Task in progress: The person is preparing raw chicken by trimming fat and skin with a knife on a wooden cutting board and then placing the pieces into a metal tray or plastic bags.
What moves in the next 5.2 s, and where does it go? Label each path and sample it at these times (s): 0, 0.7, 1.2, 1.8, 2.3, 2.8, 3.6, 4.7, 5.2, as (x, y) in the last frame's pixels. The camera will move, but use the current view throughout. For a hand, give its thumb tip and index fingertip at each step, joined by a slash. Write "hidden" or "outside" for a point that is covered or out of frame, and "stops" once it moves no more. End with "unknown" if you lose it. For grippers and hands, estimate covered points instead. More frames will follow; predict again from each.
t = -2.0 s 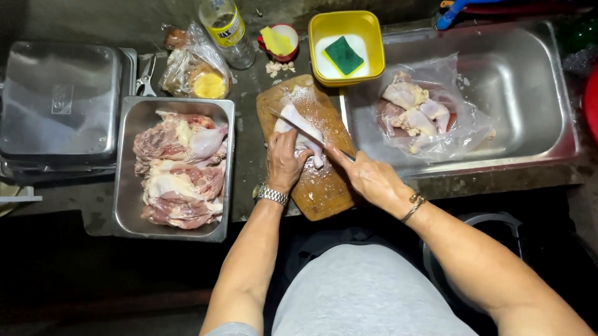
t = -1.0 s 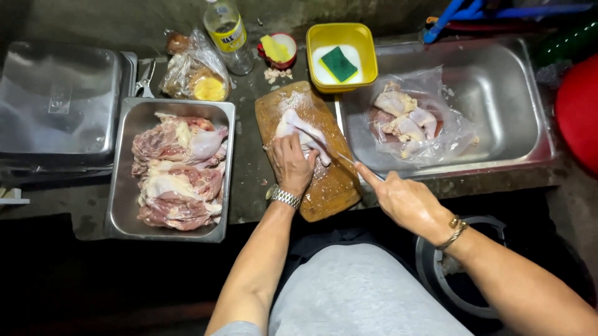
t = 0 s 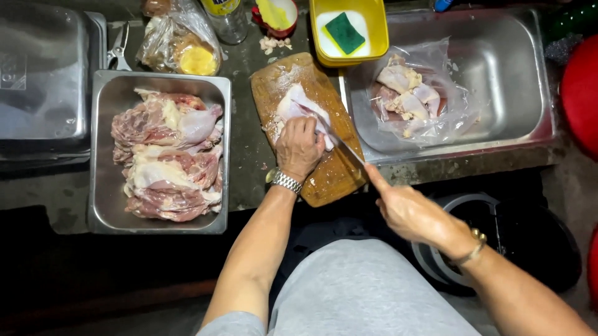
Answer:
large kitchen knife with black handle: (351, 154) (346, 170) (356, 144) (334, 113) (326, 110) (337, 116) (342, 107) (341, 116) (355, 98)
raw chicken leg piece: (302, 113) (303, 115) (303, 116) (308, 126) (308, 126) (310, 127) (311, 117) (309, 130) (310, 121)
left hand: (319, 134)/(314, 126) (314, 133)/(312, 124) (306, 132)/(310, 123) (299, 116)/(287, 109) (293, 117)/(289, 114) (293, 117)/(289, 114) (300, 110)/(291, 102) (288, 118)/(287, 115) (297, 113)/(294, 109)
right hand: (383, 209)/(370, 170) (373, 232)/(364, 191) (379, 203)/(375, 162) (357, 141)/(342, 112) (341, 124)/(326, 102) (357, 125)/(346, 108) (367, 133)/(361, 111) (362, 126)/(347, 111) (387, 129)/(369, 98)

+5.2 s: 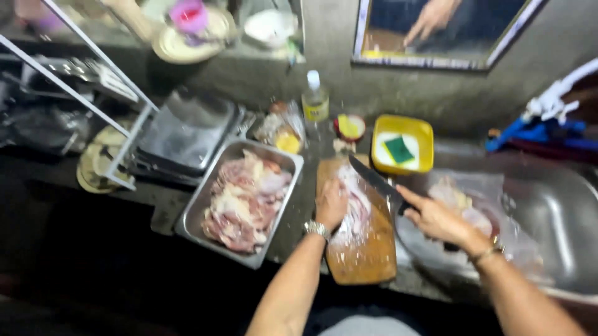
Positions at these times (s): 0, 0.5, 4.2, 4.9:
large kitchen knife with black handle: (385, 188) (382, 199) (385, 199) (365, 202)
raw chicken leg piece: (353, 203) (351, 201) (352, 207) (353, 217)
left hand: (344, 193)/(343, 190) (339, 194)/(337, 184) (342, 200)/(334, 187) (340, 208)/(339, 207)
right hand: (406, 217)/(397, 191) (396, 224)/(392, 197) (400, 215)/(399, 199) (381, 214)/(373, 198)

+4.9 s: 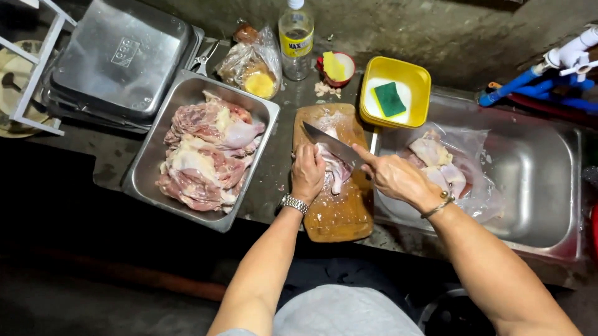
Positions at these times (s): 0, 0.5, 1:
large kitchen knife with black handle: (348, 154) (353, 158) (362, 165)
right hand: (366, 168)/(357, 149) (369, 168)/(359, 150) (379, 172)/(368, 155)

